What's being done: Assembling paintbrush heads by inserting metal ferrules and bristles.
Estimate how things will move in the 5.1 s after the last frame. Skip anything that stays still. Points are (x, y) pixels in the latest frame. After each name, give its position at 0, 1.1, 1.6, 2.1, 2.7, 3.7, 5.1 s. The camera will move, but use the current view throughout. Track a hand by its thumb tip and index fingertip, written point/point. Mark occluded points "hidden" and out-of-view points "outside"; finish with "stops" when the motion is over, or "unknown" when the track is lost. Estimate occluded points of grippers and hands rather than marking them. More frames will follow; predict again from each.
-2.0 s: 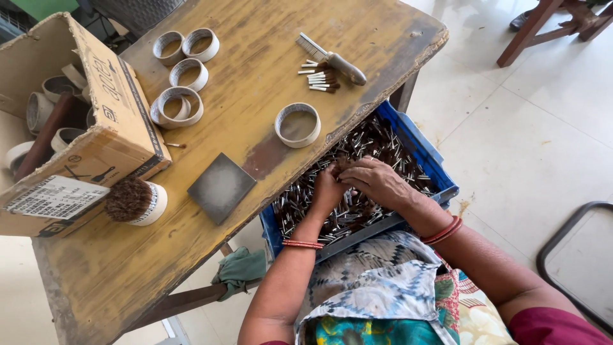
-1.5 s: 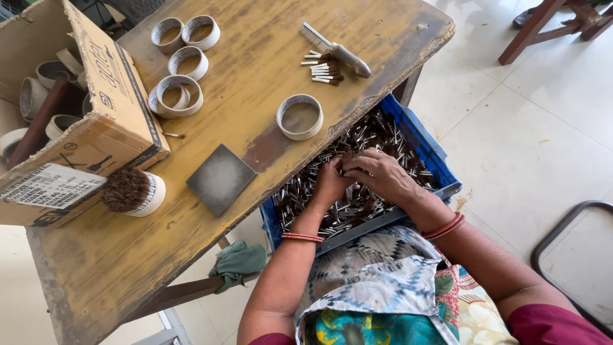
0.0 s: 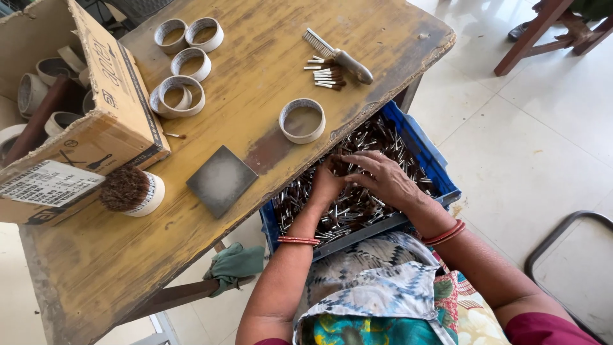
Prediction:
bundle of brown-bristled brush heads with metal ferrules: (338, 166) (349, 181) (335, 168) (343, 175) (341, 169) (343, 165) (352, 183)
left hand: (356, 177)/(350, 160) (363, 188)/(367, 171) (343, 162)/(348, 160) (351, 163)/(353, 155) (353, 165)/(349, 157) (353, 172)/(349, 159) (363, 181)/(365, 163)
right hand: (348, 188)/(343, 154) (349, 202)/(336, 160) (351, 198)/(336, 191) (347, 194)/(343, 159) (365, 164)/(360, 156) (352, 185)/(343, 176) (348, 202)/(339, 156)

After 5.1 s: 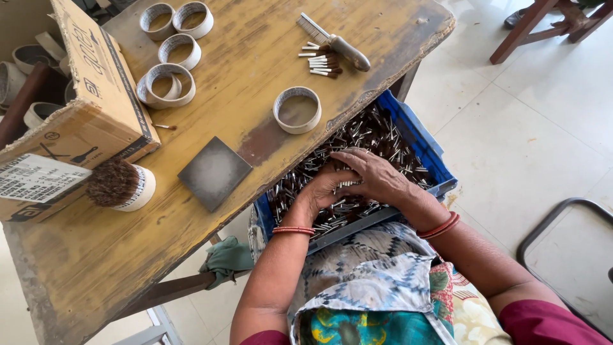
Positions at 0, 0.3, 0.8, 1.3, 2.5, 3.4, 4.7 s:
bundle of brown-bristled brush heads with metal ferrules: (345, 177) (345, 176) (341, 169) (360, 166) (343, 156) stops
left hand: (356, 175)/(359, 156) (354, 169)/(357, 154) (357, 175)/(358, 159) (368, 180)/(356, 132) (348, 155)/(350, 148) (356, 166)/(347, 151) (359, 163)/(356, 148)
right hand: (341, 197)/(332, 150) (340, 194)/(328, 149) (341, 194)/(332, 152) (357, 151)/(356, 147) (361, 161)/(356, 150) (356, 163)/(351, 152) (367, 150)/(365, 142)

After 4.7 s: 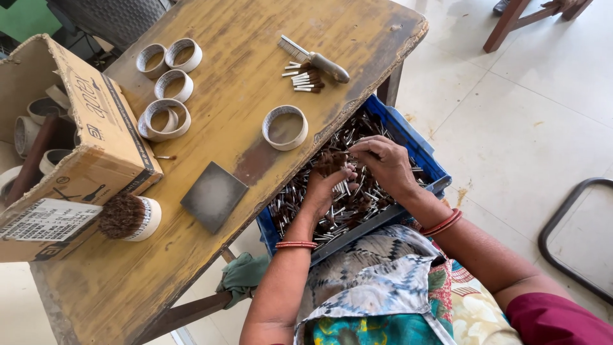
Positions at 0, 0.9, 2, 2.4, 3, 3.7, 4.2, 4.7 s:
left hand: (350, 170)/(346, 156) (349, 180)/(348, 160) (346, 170)/(343, 159) (350, 179)/(348, 158) (348, 175)/(334, 153) (354, 174)/(340, 153) (344, 169)/(345, 159) (352, 184)/(353, 168)
right hand: (354, 157)/(351, 150) (336, 199)/(322, 151) (346, 166)/(348, 159) (337, 198)/(322, 161) (344, 169)/(339, 151) (349, 161)/(348, 155) (341, 168)/(341, 148) (336, 204)/(317, 165)

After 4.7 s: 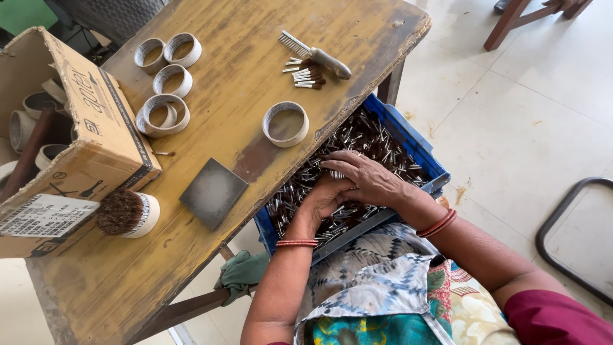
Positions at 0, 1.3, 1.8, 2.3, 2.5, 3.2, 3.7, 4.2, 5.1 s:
bundle of brown-bristled brush heads with metal ferrules: (336, 172) (349, 174) (351, 174) (329, 161) (326, 162) (330, 160) (323, 161) (337, 171) (300, 122)
left hand: (355, 181)/(357, 165) (357, 176)/(342, 139) (361, 179)/(346, 137) (341, 161)/(339, 150) (336, 157)/(335, 149) (353, 171)/(349, 154) (333, 158)/(337, 152) (357, 179)/(358, 159) (383, 206)/(384, 186)
right hand: (340, 201)/(322, 161) (347, 165)/(346, 159) (348, 164)/(349, 159) (353, 158)/(353, 149) (350, 169)/(349, 161) (350, 167)/(347, 156) (343, 173)/(340, 161) (345, 195)/(325, 156) (298, 108)/(306, 104)

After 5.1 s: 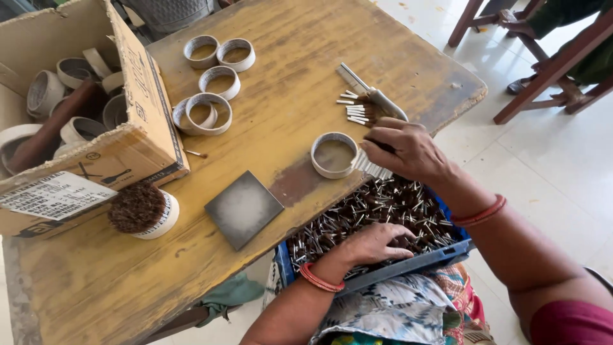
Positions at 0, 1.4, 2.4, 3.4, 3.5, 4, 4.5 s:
bundle of brown-bristled brush heads with metal ferrules: (374, 159) (327, 137) stops
small bundle of brown-bristled brush heads with metal ferrules: hidden hidden hidden hidden hidden (373, 208) (388, 207)
left hand: (410, 256)/(411, 235) (403, 219)/(402, 216) (362, 232)/(393, 204) (383, 241)/(375, 220) (384, 238)/(379, 220) (386, 216)/(380, 214) (382, 221)/(377, 216)
right hand: (366, 143)/(373, 141) (397, 266)/(399, 254) (390, 237)/(393, 234) (396, 247)/(405, 253) (398, 242)/(408, 245) (392, 204)/(388, 199) (397, 219)/(397, 191)

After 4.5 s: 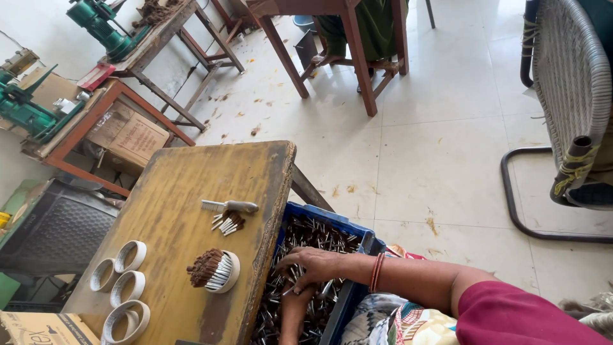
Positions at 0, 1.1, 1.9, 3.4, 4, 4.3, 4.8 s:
small bundle of brown-bristled brush heads with metal ferrules: (296, 275) (296, 289) (285, 290) (278, 294) (283, 293) (289, 305) (279, 299)
left hand: (310, 283)/(307, 281) (309, 289)/(306, 283) (302, 288)/(294, 281) (277, 279)/(287, 277) (300, 286)/(289, 276) (292, 284)/(293, 275) (274, 280)/(279, 279)
right hand: (294, 287)/(280, 267) (296, 290)/(288, 290) (284, 299)/(274, 286) (286, 298)/(276, 294) (290, 300)/(283, 294) (286, 320)/(258, 289) (298, 314)/(279, 316)

